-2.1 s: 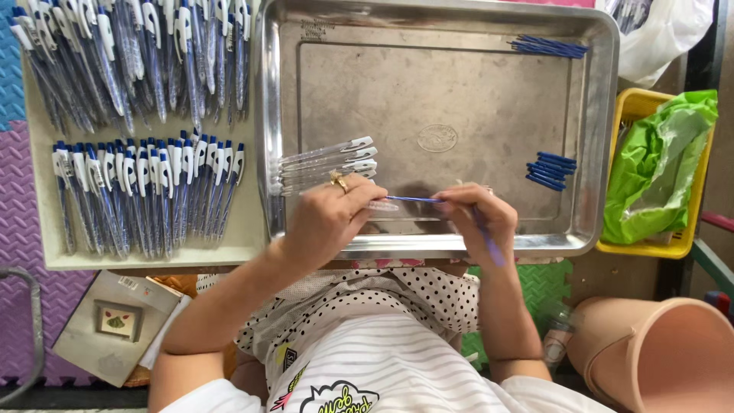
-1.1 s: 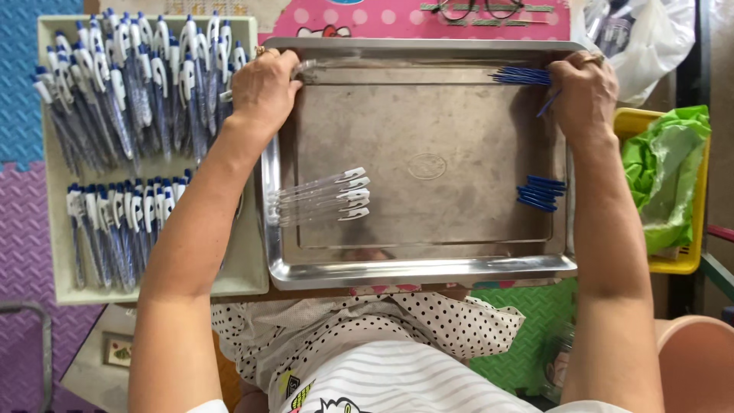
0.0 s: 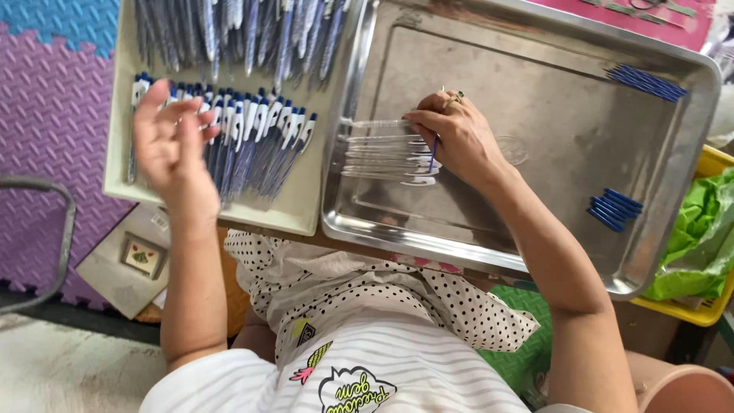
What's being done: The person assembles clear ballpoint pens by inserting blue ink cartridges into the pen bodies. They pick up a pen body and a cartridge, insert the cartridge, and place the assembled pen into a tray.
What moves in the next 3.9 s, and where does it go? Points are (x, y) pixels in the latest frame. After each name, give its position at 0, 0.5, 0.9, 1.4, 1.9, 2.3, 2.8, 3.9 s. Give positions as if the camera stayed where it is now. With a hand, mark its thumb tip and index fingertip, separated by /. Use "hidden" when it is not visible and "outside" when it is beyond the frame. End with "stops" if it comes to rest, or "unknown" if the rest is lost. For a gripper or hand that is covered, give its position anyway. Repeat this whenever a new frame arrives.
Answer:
thin blue stick-like refill tool: (435, 147) (417, 173) (455, 197) (542, 226) (501, 281) (481, 297) (471, 311) (524, 263)
clear pen with white clip: hidden hidden (232, 150) (280, 186) (412, 250) (409, 246) (407, 250) (413, 254)
blue pen push button: hidden hidden hidden (253, 148) (414, 210) (408, 210) (404, 224) (429, 217)
left hand: (188, 114)/(159, 88) (190, 158)/(175, 140) (237, 152)/(226, 126) (286, 194)/(273, 160) (419, 266)/(421, 211) (416, 264)/(414, 214) (410, 260)/(408, 221) (417, 273)/(413, 211)
right hand: (414, 125)/(410, 122) (389, 177)/(391, 129) (456, 169)/(431, 158) (486, 225)/(489, 219) (441, 265)/(442, 261) (421, 260)/(426, 263) (415, 255)/(416, 262) (501, 235)/(478, 224)

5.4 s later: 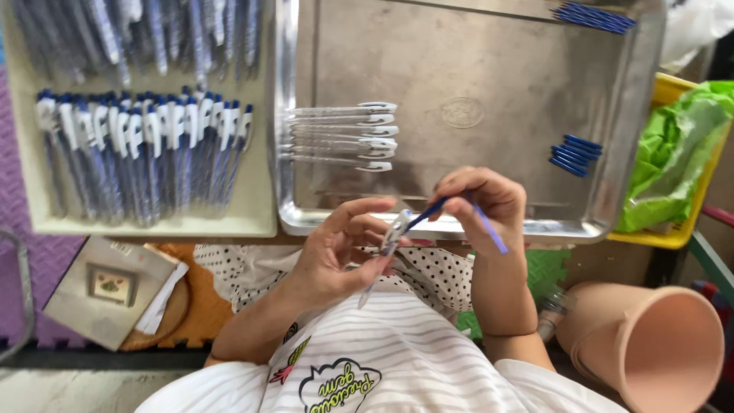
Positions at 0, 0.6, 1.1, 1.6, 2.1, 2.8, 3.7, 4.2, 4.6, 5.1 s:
thin blue stick-like refill tool: (485, 224) (581, 197) (569, 190) (506, 241) (442, 198) (468, 212) (594, 59) (593, 34) (434, 127) (387, 168)
clear pen with white clip: (384, 255) (385, 247) (382, 245) (398, 235) (362, 213) (283, 184) outside outside (333, 17) (320, 132)
blue ink cartridge: hidden hidden hidden hidden hidden (425, 185) (605, 13) (577, 15) hidden hidden
blue pen push button: (427, 213) (576, 169) (567, 172) (569, 167) (569, 167) (569, 167) hidden hidden hidden hidden
left hand: (390, 266)/(392, 201) (385, 257)/(382, 198) (382, 256)/(379, 198) (395, 255)/(394, 197) (375, 239)/(371, 198) (275, 190)/(293, 172) outside outside (354, 18)/(362, 25) (270, 169)/(252, 119)
right hand: (444, 203)/(442, 194) (588, 178)/(590, 178) (561, 176)/(566, 172) (472, 227)/(462, 190) (409, 187)/(400, 179) (436, 190)/(434, 181) (619, 23)/(608, 25) (609, 9)/outside (390, 108)/(389, 65) (355, 147)/(349, 138)

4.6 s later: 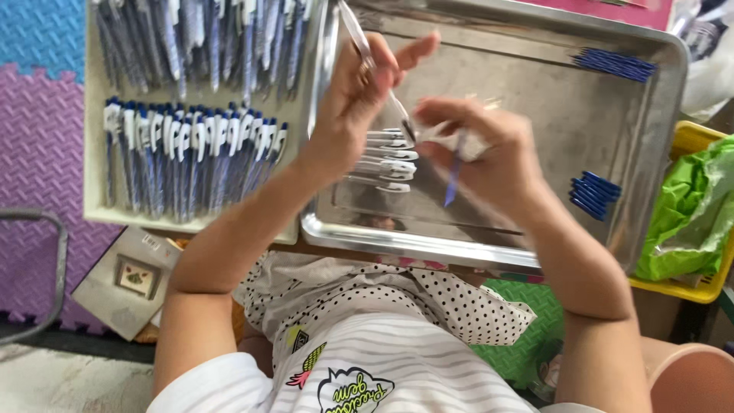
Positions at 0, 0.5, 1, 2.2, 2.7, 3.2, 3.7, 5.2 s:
thin blue stick-like refill tool: (455, 166) (409, 199) (408, 191) (491, 273) (522, 254) (481, 288) (463, 302) (508, 246)
clear pen with white clip: (376, 71) (352, 161) (358, 162) (369, 160) stops
clear pen with white clip: hidden hidden hidden (217, 167) (338, 222) (407, 252) (404, 246) (424, 268)
blue pen push button: hidden hidden hidden (221, 126) (333, 175) (413, 214) (407, 222) hidden
left hand: (394, 73)/(400, 79) (306, 191)/(294, 146) (144, 218)/(78, 211) (219, 186)/(206, 159) (351, 252)/(333, 214) (408, 280)/(407, 241) (410, 273)/(407, 239) (422, 287)/(431, 255)
right hand: (417, 146)/(420, 110) (381, 177)/(377, 168) (379, 193)/(385, 149) (465, 268)/(473, 259) (458, 266)/(477, 261) (423, 266)/(442, 272) (406, 265)/(428, 281) (444, 235)/(450, 233)

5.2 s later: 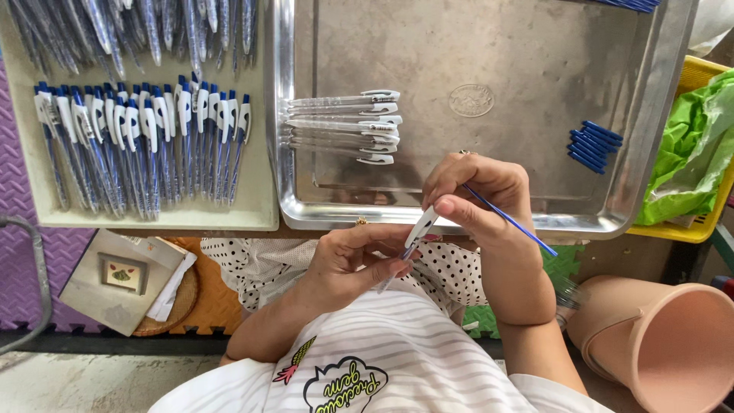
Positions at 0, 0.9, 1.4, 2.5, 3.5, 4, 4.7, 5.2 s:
thin blue stick-like refill tool: (502, 213) (496, 241) (452, 283) (428, 324) (493, 220) (626, 220) (587, 197) (547, 245)
clear pen with white clip: (411, 244) (381, 228) (372, 228) (362, 233) (401, 257) (395, 267) (402, 254) (412, 247)
blue pen push button: hidden (387, 178) (368, 192) (356, 210) (438, 207) (573, 170) (581, 164) (586, 164)
left hand: (410, 264)/(417, 228) (383, 255)/(380, 213) (378, 259)/(369, 217) (364, 246)/(352, 224) (393, 276)/(409, 243) (387, 281)/(403, 248) (395, 272)/(407, 238) (403, 269)/(417, 235)
right hand: (429, 206)/(436, 203) (440, 250)/(443, 229) (385, 252)/(406, 258) (372, 252)/(374, 257) (452, 198)/(435, 200) (606, 178)/(608, 174) (589, 169)/(591, 168) (523, 216)/(499, 188)

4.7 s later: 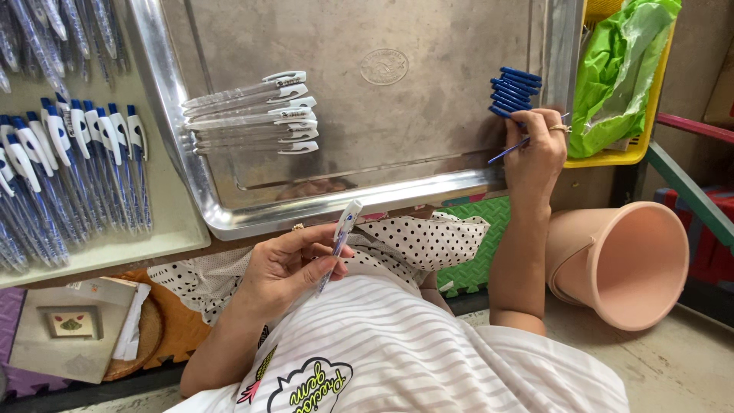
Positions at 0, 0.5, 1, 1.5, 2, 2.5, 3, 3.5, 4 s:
thin blue stick-like refill tool: (516, 146) (473, 206) (403, 186) (425, 182) (454, 183) (408, 193) outside outside (329, 210)
clear pen with white clip: (338, 244) (339, 238) (311, 217) (241, 207) (138, 191) (297, 170) outside outside (244, 198)
blue ink cartridge: hidden hidden hidden (363, 168) (379, 165) (352, 159) outside outside hidden
left hand: (334, 264)/(340, 227) (340, 261)/(348, 223) (316, 239)/(304, 204) (249, 215)/(248, 192) (133, 178)/(170, 169) (312, 150)/(311, 163) outside outside (258, 207)/(225, 178)
right hand: (513, 117)/(514, 116) (444, 182)/(421, 156) (361, 170)/(346, 161) (386, 164)/(373, 155) (415, 157)/(407, 148) (373, 161)/(366, 154) outside outside (290, 192)/(282, 183)

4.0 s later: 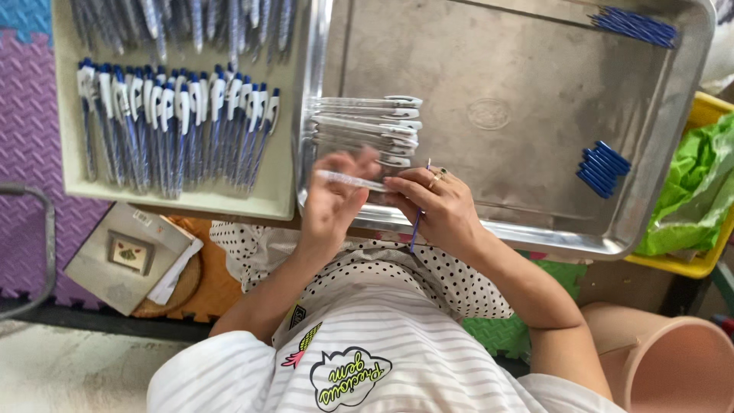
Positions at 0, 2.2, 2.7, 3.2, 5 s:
clear pen with white clip: (365, 184) (361, 165) stops
left hand: (365, 195)/(343, 164) (268, 176)/(253, 147) (256, 147)/(251, 127) (250, 143)/(241, 121) (265, 148)/(247, 132)
right hand: (389, 193)/(387, 183) outside outside outside unknown

